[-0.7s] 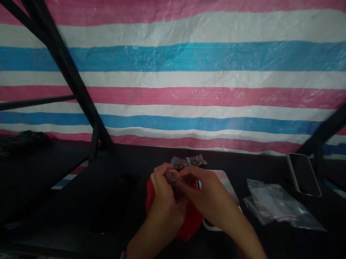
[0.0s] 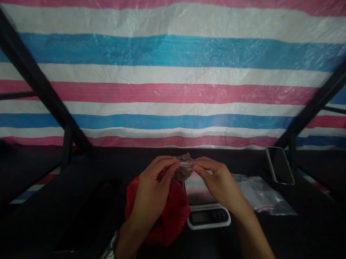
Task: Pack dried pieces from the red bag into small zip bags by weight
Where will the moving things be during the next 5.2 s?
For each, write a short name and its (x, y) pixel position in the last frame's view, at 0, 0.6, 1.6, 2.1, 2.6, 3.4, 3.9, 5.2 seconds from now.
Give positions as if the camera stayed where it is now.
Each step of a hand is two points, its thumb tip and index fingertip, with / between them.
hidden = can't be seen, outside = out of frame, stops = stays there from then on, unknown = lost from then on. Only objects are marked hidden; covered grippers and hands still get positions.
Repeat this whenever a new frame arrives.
red plastic bag of dried pieces: (159, 209) (160, 206) (148, 190) stops
small zip bag of dried pieces: (184, 170) (196, 183) (204, 187) (204, 187) (202, 189) (176, 191) (169, 194) (166, 189)
left hand: (177, 164)/(182, 163) (140, 179)/(145, 178) unknown
right hand: (193, 165)/(186, 169) (187, 180)/(186, 172) (211, 169)/(207, 168) (208, 171)/(205, 171) (203, 172)/(202, 174) (179, 180)/(179, 175) (171, 182)/(174, 168) (166, 178)/(169, 169)

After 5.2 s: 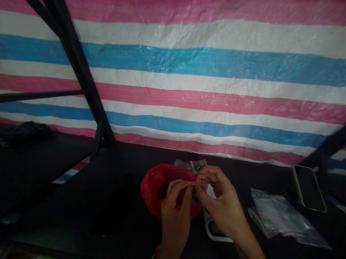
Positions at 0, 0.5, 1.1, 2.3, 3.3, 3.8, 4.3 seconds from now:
small zip bag of dried pieces: (194, 194) (194, 205) (221, 167) (218, 171) stops
small clear zip bag: hidden hidden hidden (218, 212) (215, 220) (208, 219) (202, 215)
spare empty clear zip bags: hidden hidden hidden (229, 216) (244, 254) (225, 249) (265, 219)
left hand: (189, 185)/(192, 186) (188, 192)/(194, 195) (169, 194)/(180, 184) (216, 214)/(215, 194) (221, 209)/(220, 188) (218, 216)/(219, 194) (212, 204)/(211, 202)
right hand: (195, 183)/(198, 174) (191, 196)/(194, 187) (223, 159)/(224, 158) (222, 209)/(214, 199) (218, 214)/(216, 225) (206, 217)/(198, 226) (261, 186)/(268, 183)

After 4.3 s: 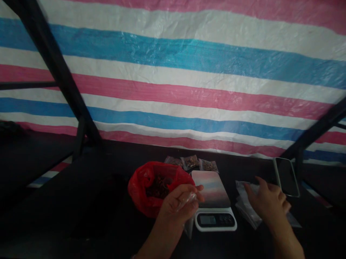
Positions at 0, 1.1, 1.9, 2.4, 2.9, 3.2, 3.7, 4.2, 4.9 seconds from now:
small clear zip bag: (189, 211) (167, 213) (127, 193) (135, 205) (138, 205) (135, 208) (136, 199) (152, 200) (166, 190)
small clear scoop cup: hidden hidden hidden hidden hidden (158, 187) (156, 189) (156, 187) (168, 178)
left hand: (199, 199)/(198, 197) (181, 212)/(186, 201) (142, 184)/(144, 187) (147, 192)/(150, 198) (151, 193)/(152, 202) (146, 186)/(147, 203) (150, 189)/(148, 195) (149, 204)/(152, 184) (169, 192)/(166, 172)
right hand: (246, 179)/(252, 175) (187, 204)/(174, 211) (169, 185)/(165, 179) (172, 187)/(164, 179) (169, 186)/(167, 178) (162, 190)/(160, 181) (159, 186)/(155, 188) (159, 182)/(158, 178) (169, 181)/(168, 175)

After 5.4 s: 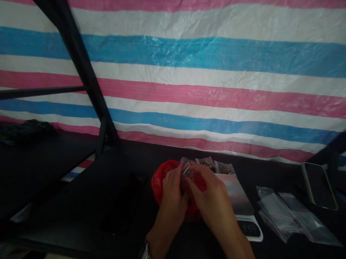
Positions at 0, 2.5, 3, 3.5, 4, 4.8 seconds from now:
small clear zip bag: (184, 180) outside (159, 185) (156, 186) (172, 184) (176, 183)
small clear scoop cup: (188, 170) (193, 190) (184, 174) (184, 176) (184, 178) (179, 174)
left hand: (186, 181)/(183, 164) (165, 257)/(148, 238) (163, 176)/(156, 171) (156, 173)/(158, 173) (172, 185)/(169, 172) (178, 185)/(174, 170)
right hand: (190, 177)/(185, 169) (195, 194)/(194, 183) (185, 177)/(185, 171) (172, 183)/(172, 187) (185, 169)/(186, 176) (181, 182)/(179, 175)

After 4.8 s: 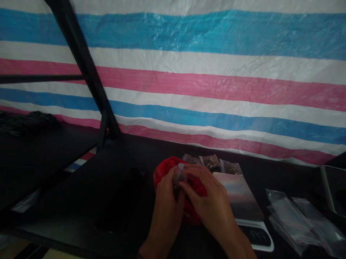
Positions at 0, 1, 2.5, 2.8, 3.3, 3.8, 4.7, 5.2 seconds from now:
small clear zip bag: (178, 181) (176, 194) (199, 244) (198, 240) (189, 238) (177, 229) (178, 194) (172, 235)
small clear scoop cup: (182, 173) (202, 189) (189, 196) (189, 194) (180, 193) (184, 193) (182, 181) (180, 184)
left hand: (180, 184)/(176, 168) (178, 192)/(178, 176) (203, 233)/(196, 214) (203, 232)/(197, 213) (192, 226)/(190, 213) (180, 217)/(171, 200) (181, 192)/(175, 171) (181, 222)/(170, 200)
right hand: (183, 181)/(181, 173) (203, 194)/(196, 185) (190, 196)/(186, 196) (187, 194)/(185, 192) (180, 194)/(180, 193) (185, 183)/(183, 188) (182, 187)/(178, 176) (182, 185)/(181, 181)

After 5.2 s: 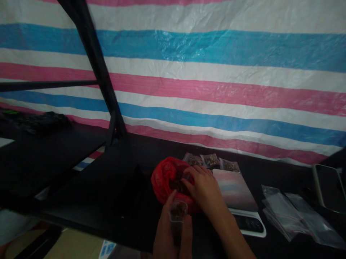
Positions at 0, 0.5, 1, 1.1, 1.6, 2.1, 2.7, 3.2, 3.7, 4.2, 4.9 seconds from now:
red plastic bag of dried pieces: (175, 184) (175, 184) (175, 184) (175, 184) (175, 184) (175, 184) (175, 184) (175, 184) (175, 184) (175, 184) (184, 185)
small clear zip bag: (177, 218) (169, 201) (175, 200) (179, 198) (179, 194) (178, 192) (175, 187) (179, 175) (177, 180) (235, 190) hidden
small clear scoop cup: (183, 178) (177, 183) (183, 183) (189, 179) (183, 182) (187, 169) hidden hidden hidden (186, 181) hidden
left hand: (184, 207)/(174, 190) (172, 194)/(171, 186) (182, 193)/(171, 180) (185, 195)/(173, 179) (184, 193)/(176, 175) (184, 189)/(172, 173) (181, 189)/(165, 166) (172, 177)/(170, 158) (166, 173)/(165, 169) (161, 177)/(156, 171) (149, 179)/(149, 168)
right hand: (185, 180)/(183, 176) (177, 185)/(177, 186) (186, 176)/(183, 181) (191, 171)/(188, 177) (184, 188)/(182, 183) (190, 170)/(189, 166) (180, 185)/(177, 181) (186, 170)/(183, 165) (187, 170)/(187, 168) (243, 176)/(242, 171) (216, 168)/(211, 159)

